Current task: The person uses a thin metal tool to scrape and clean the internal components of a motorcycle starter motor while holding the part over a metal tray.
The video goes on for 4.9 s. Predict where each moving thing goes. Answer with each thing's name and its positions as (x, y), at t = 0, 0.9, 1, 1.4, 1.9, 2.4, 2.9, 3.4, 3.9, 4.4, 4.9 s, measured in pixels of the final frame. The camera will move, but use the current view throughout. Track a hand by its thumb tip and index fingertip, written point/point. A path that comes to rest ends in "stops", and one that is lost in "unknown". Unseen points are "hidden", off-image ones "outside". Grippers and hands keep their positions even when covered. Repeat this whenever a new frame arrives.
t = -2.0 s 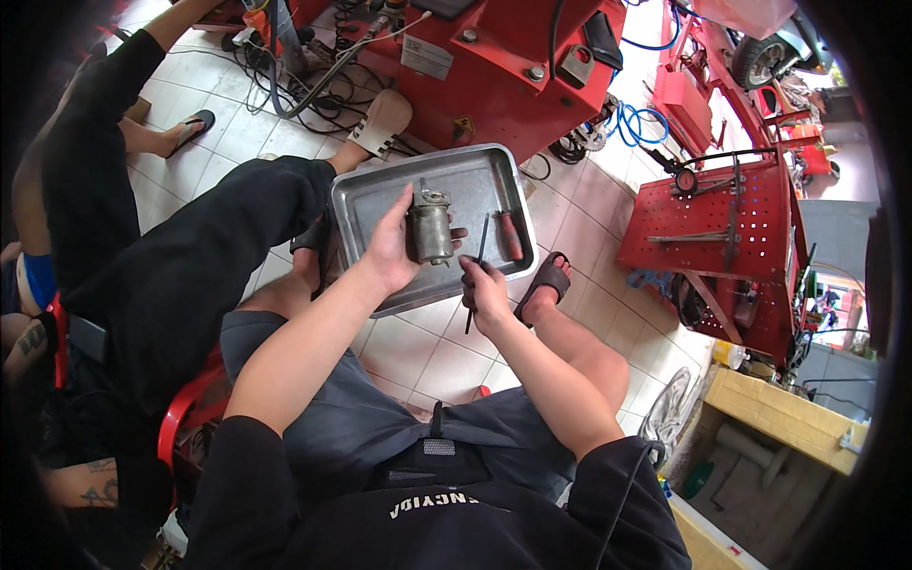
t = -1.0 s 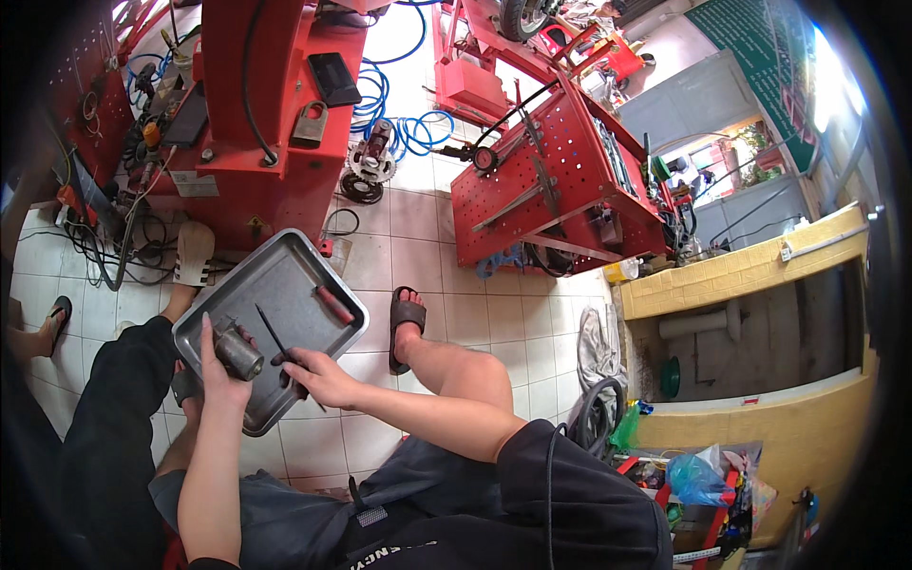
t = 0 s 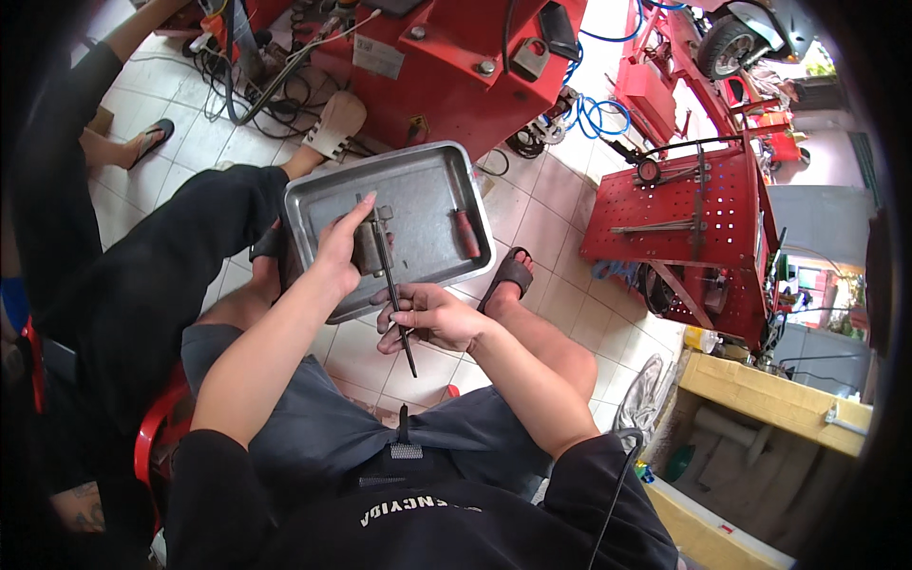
long thin metal screwdriver shaft: (395, 298) (382, 309) (380, 311) (382, 311) (388, 310) (384, 313) (388, 316) (397, 308) stops
right hand: (397, 315)/(376, 301) (380, 319)/(371, 309) (379, 317)/(375, 305) (376, 318)/(369, 315) (374, 318)/(380, 318) (378, 326)/(378, 322) (381, 324)/(378, 319) (393, 328)/(387, 317) (393, 328)/(385, 314) (392, 328)/(384, 317) (391, 329)/(378, 312)

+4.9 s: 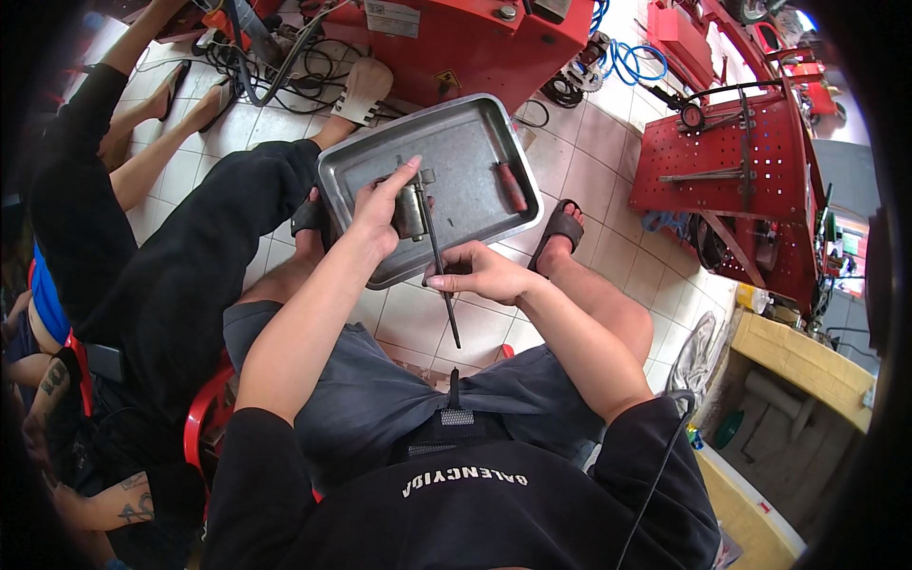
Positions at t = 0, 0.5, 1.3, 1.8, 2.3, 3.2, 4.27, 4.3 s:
long thin metal screwdriver shaft: (437, 266) (441, 269) (435, 266) (444, 253) (468, 230) (455, 239) (444, 264) (443, 265)
right hand: (436, 291)/(421, 275) (436, 293)/(419, 274) (439, 291)/(422, 282) (446, 268)/(432, 260) (434, 237)/(447, 223) (432, 229)/(430, 243) (450, 278)/(428, 268) (449, 277)/(428, 267)

